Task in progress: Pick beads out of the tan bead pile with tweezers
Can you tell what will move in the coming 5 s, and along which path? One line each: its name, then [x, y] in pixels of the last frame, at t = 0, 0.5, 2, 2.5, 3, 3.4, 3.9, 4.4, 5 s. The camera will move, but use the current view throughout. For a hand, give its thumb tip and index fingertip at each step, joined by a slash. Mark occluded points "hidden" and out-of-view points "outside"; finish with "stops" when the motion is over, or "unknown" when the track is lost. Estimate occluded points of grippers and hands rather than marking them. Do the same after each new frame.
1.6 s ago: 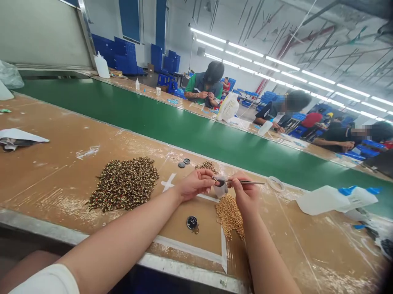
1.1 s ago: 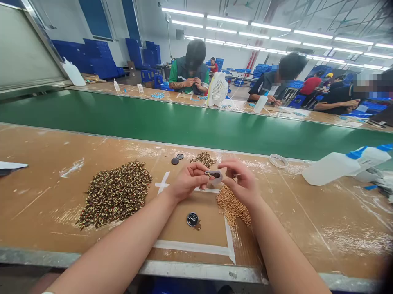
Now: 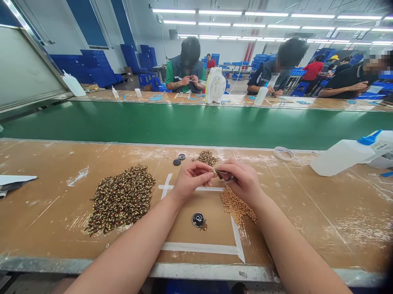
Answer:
metal tweezers: [221, 174] [222, 173] [224, 179] [224, 179] [224, 176] [233, 170] [237, 165] [228, 167] [226, 168]
worn gray-brown sandpaper strip: [225, 176] [224, 177] [222, 182] [223, 182] [218, 180] [227, 175] [141, 143] [135, 147] [129, 151]
left hand: [214, 176]/[211, 171] [214, 177]/[210, 171] [220, 184]/[214, 179] [219, 183]/[214, 179] [220, 189]/[219, 172] [220, 185]/[213, 176] [139, 143]/[133, 139] unknown
right hand: [227, 175]/[217, 171] [225, 175]/[216, 173] [227, 178]/[222, 182] [227, 177]/[221, 181] [225, 175]/[216, 173] [228, 174]/[223, 158] [232, 166]/[225, 153] [224, 170]/[216, 159] [222, 171]/[214, 163]

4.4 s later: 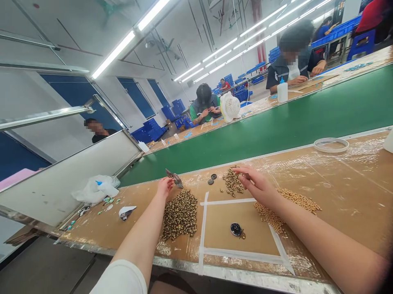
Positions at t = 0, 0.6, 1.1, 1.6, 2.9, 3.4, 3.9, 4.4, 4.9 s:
metal tweezers: [244, 175] [244, 176] [244, 179] [240, 183] [249, 178] [262, 173] [267, 165] [255, 175] [251, 191]
right hand: [241, 178]/[233, 171] [240, 180]/[233, 174] [241, 181]/[233, 176] [238, 185]/[229, 181] [245, 181]/[239, 177] [255, 172]/[247, 171] [261, 154]/[259, 168] [245, 172]/[253, 178] [241, 194]/[260, 198]

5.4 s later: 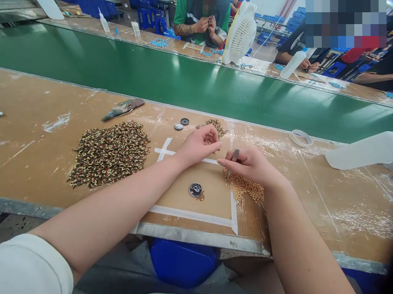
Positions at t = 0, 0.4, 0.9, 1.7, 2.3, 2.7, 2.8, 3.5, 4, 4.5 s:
metal tweezers: [234, 159] [226, 164] [254, 150] [267, 140] [265, 139] [263, 140] [263, 140] [215, 172] [211, 174] [210, 175]
left hand: [221, 145]/[216, 143] [224, 144]/[223, 141] [230, 148]/[223, 158] [229, 146]/[227, 156] [229, 145]/[227, 153] [229, 147]/[229, 156] [228, 144]/[229, 154] [231, 142]/[228, 147] [226, 142]/[231, 141] [229, 148]/[224, 145]
right hand: [220, 163]/[239, 171] [215, 169]/[232, 176] [242, 142]/[247, 159] [270, 127]/[258, 142] [267, 127]/[256, 142] [268, 127]/[256, 145] [270, 126]/[257, 144] [198, 171]/[211, 184] [198, 174]/[209, 184] [197, 175]/[207, 185]

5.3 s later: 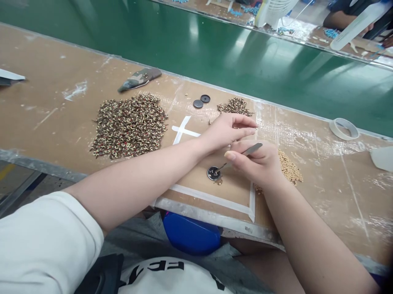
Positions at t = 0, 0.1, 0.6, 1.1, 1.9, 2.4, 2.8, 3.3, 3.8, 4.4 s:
metal tweezers: [241, 156] [251, 150] [313, 120] [296, 122] [294, 122] [294, 123] [296, 123] [289, 124] [268, 135] [277, 134]
tiny tan bead: [214, 172] [221, 166] [271, 119] [257, 127] [256, 128] [256, 130] [256, 130] hidden hidden hidden
left hand: [256, 132]/[258, 129] [256, 131]/[258, 128] [259, 133]/[256, 128] [256, 134]/[251, 123] [256, 134]/[251, 123] [256, 136]/[251, 124] [257, 136]/[250, 125] [234, 128]/[238, 122] [247, 127]/[245, 121] [254, 123]/[248, 129]
right hand: [227, 154]/[236, 167] [241, 144]/[244, 161] [337, 101]/[308, 124] [309, 105]/[287, 129] [307, 105]/[286, 130] [301, 106]/[284, 130] [303, 106]/[286, 129] [283, 112]/[280, 132] [255, 129]/[263, 146] [267, 123]/[267, 141]

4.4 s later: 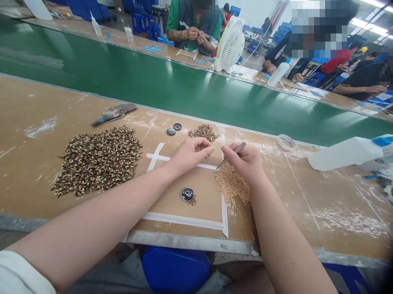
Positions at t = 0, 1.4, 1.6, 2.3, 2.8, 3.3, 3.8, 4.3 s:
metal tweezers: [232, 155] [227, 155] [216, 160] [219, 151] [243, 138] [239, 143] stops
right hand: [222, 148]/[227, 161] [218, 150]/[217, 156] [204, 167]/[212, 171] [210, 162]/[208, 159] [225, 138]/[223, 136] [221, 143]/[220, 142] [222, 141]/[223, 140] [223, 142]/[223, 141]

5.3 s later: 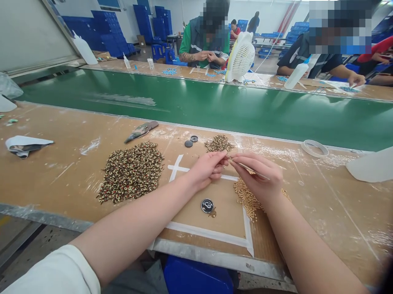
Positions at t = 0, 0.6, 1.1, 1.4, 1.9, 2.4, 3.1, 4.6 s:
metal tweezers: [251, 169] [254, 165] [258, 159] [255, 152] [256, 153] [247, 161] [223, 188] [261, 149]
left hand: [230, 150]/[227, 160] [229, 150]/[227, 159] [229, 150]/[228, 160] [230, 150]/[229, 161] [228, 151]/[229, 160] [197, 156]/[196, 156] [188, 159]/[188, 158] [228, 150]/[231, 155]
right hand: [236, 166]/[232, 163] [237, 162]/[234, 160] [239, 158]/[240, 154] [242, 152]/[243, 151] [240, 153]/[241, 152] [233, 166]/[232, 166] [218, 202]/[218, 202] [253, 148]/[252, 149]

